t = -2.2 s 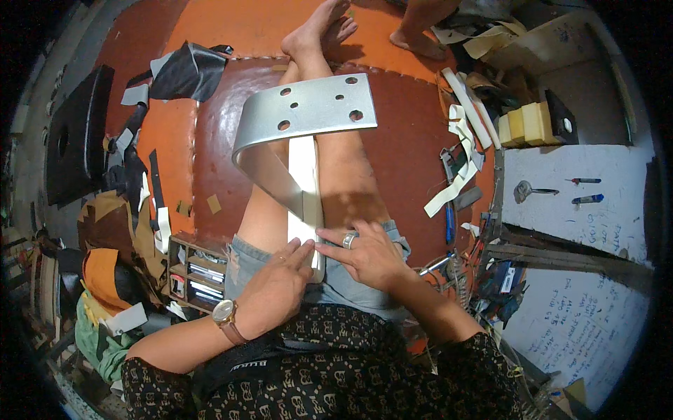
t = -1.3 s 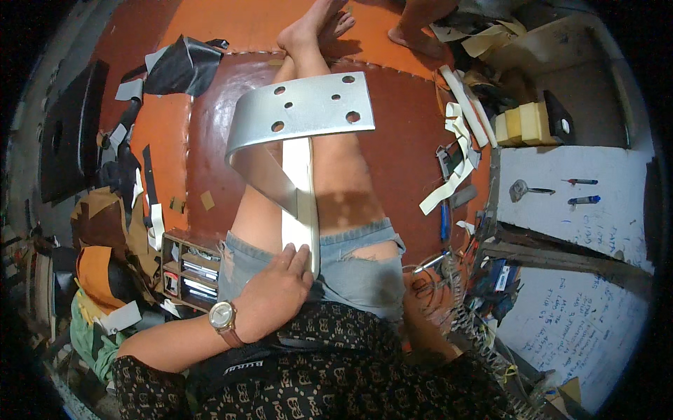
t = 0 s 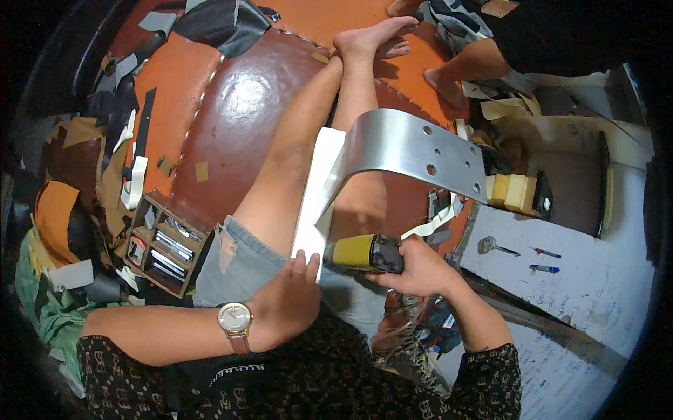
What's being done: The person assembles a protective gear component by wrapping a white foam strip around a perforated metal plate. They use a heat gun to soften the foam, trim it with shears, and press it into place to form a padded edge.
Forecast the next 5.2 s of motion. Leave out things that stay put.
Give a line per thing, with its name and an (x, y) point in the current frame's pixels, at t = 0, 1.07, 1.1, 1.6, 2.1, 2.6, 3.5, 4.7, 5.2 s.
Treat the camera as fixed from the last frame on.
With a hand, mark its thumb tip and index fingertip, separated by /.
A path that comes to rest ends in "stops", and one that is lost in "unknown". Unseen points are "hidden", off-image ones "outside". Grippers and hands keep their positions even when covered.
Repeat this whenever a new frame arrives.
white padded armrest with curved metal bracket: (336, 184) (336, 185) (336, 184) (321, 180) (328, 166) (305, 166) (300, 173) (307, 170) (328, 163)
yellow and black pneumatic staple gun: (366, 255) (360, 259) (362, 256) (376, 241) (378, 243) (391, 242) (388, 238) stops
left hand: (307, 300)/(306, 277) (304, 300)/(309, 276) (305, 299)/(309, 276) (312, 230)/(298, 209) (337, 193)/(328, 156) (315, 213)/(312, 186) (291, 194)/(290, 191) (323, 207)/(313, 184) (332, 191)/(321, 155)
right hand: (374, 280)/(375, 264) (365, 280)/(366, 263) (367, 279)/(368, 262) (374, 264)/(371, 249) (375, 266)/(373, 249) (382, 266)/(379, 245) (382, 261)/(378, 239) stops

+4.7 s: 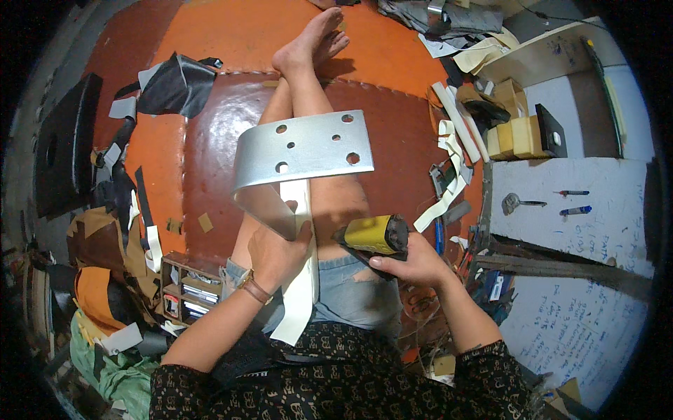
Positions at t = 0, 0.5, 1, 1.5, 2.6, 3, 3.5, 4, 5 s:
white padded armrest with curved metal bracket: (282, 197) (284, 191) (302, 268) (311, 274) (347, 263) (352, 260) (357, 267) (362, 267) (360, 261)
yellow and black pneumatic staple gun: (375, 238) (376, 238) (421, 274) (437, 274) hidden hidden hidden hidden hidden
left hand: (307, 227)/(293, 207) (294, 215)/(278, 184) (278, 289)/(274, 243) (305, 305)/(311, 279) (317, 279)/(324, 243) (292, 253)/(325, 235) (336, 295)/(329, 241) (340, 296)/(326, 246) (337, 298)/(324, 246)
right hand: (374, 263)/(370, 245) (374, 262)/(371, 245) (403, 295)/(408, 268) (418, 292)/(426, 261) (391, 290)/(392, 264) (387, 284)/(388, 259) unknown

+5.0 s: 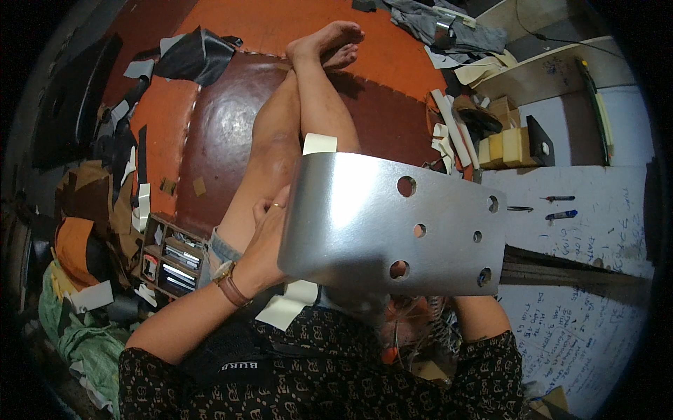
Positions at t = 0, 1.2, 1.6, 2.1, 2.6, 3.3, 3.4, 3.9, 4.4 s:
white padded armrest with curved metal bracket: (352, 223) (343, 217) (347, 220) (347, 220) (350, 222) (337, 220) (343, 226) (345, 227) (350, 229)
left hand: (326, 260)/(319, 205) (318, 250)/(320, 217) (320, 257)/(317, 221) (319, 254)/(313, 218) (322, 258)/(318, 215) (317, 258)/(315, 215) (316, 259)/(315, 215) (320, 259)/(319, 219) (321, 255)/(322, 221)

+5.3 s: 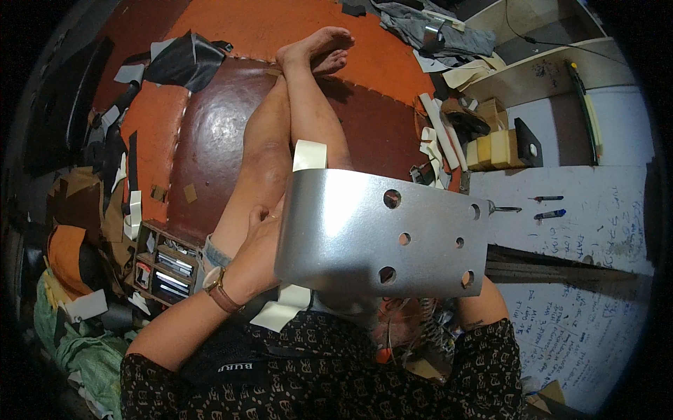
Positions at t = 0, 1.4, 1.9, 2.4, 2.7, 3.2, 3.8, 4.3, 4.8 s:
white padded armrest with curved metal bracket: (345, 231) (339, 227) (345, 221) (349, 224) (350, 225) (350, 224) (347, 225) (340, 224) (317, 238)
yellow and black pneumatic staple gun: hidden hidden hidden hidden hidden (377, 291) (370, 289) (379, 257) hidden
left hand: (315, 259)/(314, 211) (310, 264)/(314, 223) (306, 276)/(315, 212) (302, 276)/(308, 197) (300, 274)/(303, 197) (305, 273)/(305, 195) (304, 269)/(303, 191) (309, 284)/(305, 188) (243, 335)/(192, 152)
right hand: (376, 231)/(374, 217) (373, 253)/(373, 227) (378, 282)/(375, 251) (369, 275)/(364, 247) (370, 273)/(365, 245) (369, 288)/(366, 261) (360, 288)/(358, 263) (380, 281)/(381, 258) (360, 272)/(363, 259)

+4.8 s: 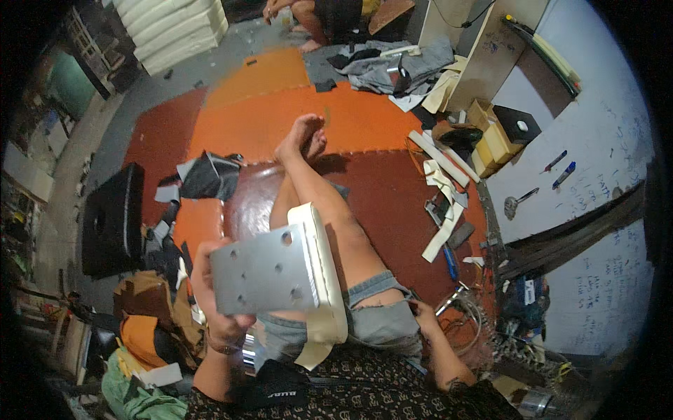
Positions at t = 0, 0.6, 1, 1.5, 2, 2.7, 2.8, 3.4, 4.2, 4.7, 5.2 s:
white padded armrest with curved metal bracket: (289, 275) (251, 298) (251, 303) (255, 286) (282, 287) (222, 296) (221, 293) (259, 246) (300, 217) (299, 253) (287, 242)
left hand: (244, 321)/(219, 246) (171, 336)/(181, 290) (199, 350)/(180, 278) (211, 323)/(207, 262) (263, 363)/(229, 294) (197, 328)/(221, 291) (190, 328)/(216, 293) (240, 268)/(261, 268) (315, 301)/(298, 254) (329, 297)/(317, 271) (311, 265)/(285, 218)
right hand: (408, 312)/(408, 300) (358, 280)/(372, 256) (356, 279)/(368, 255) (357, 281)/(367, 256) (365, 277)/(370, 257) outside outside (274, 309)/(278, 265) (318, 211)/(302, 222) (318, 225)/(306, 242) (344, 225)/(346, 230)

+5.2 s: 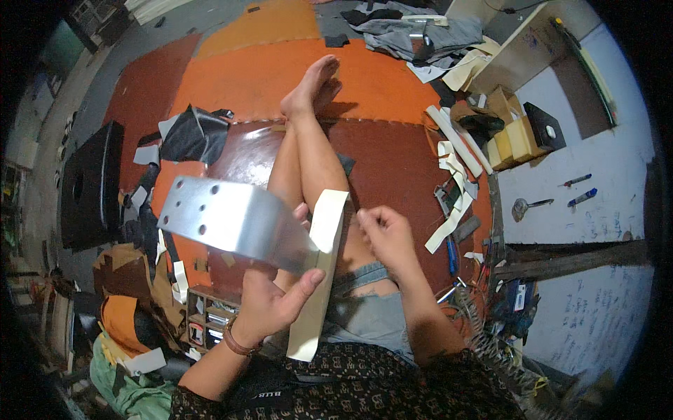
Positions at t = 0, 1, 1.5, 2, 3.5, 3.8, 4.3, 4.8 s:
white padded armrest with curved metal bracket: (284, 244) (288, 261) (267, 252) (288, 253) (318, 220) (311, 214) (303, 204) (296, 241)
left hand: (313, 274)/(282, 211) (236, 245)/(243, 216) (174, 242)/(193, 223) (251, 285)/(197, 207) (341, 154)/(346, 121) (322, 142)/(326, 126) (313, 117)/(314, 121) (256, 189)/(274, 175)
right hand: (352, 215)/(352, 219) (417, 250)/(418, 253) (416, 268)/(417, 270) (429, 204)/(442, 200) (434, 306)/(441, 314) (433, 309)/(436, 316) (409, 309)/(402, 310) (402, 308)/(399, 308)

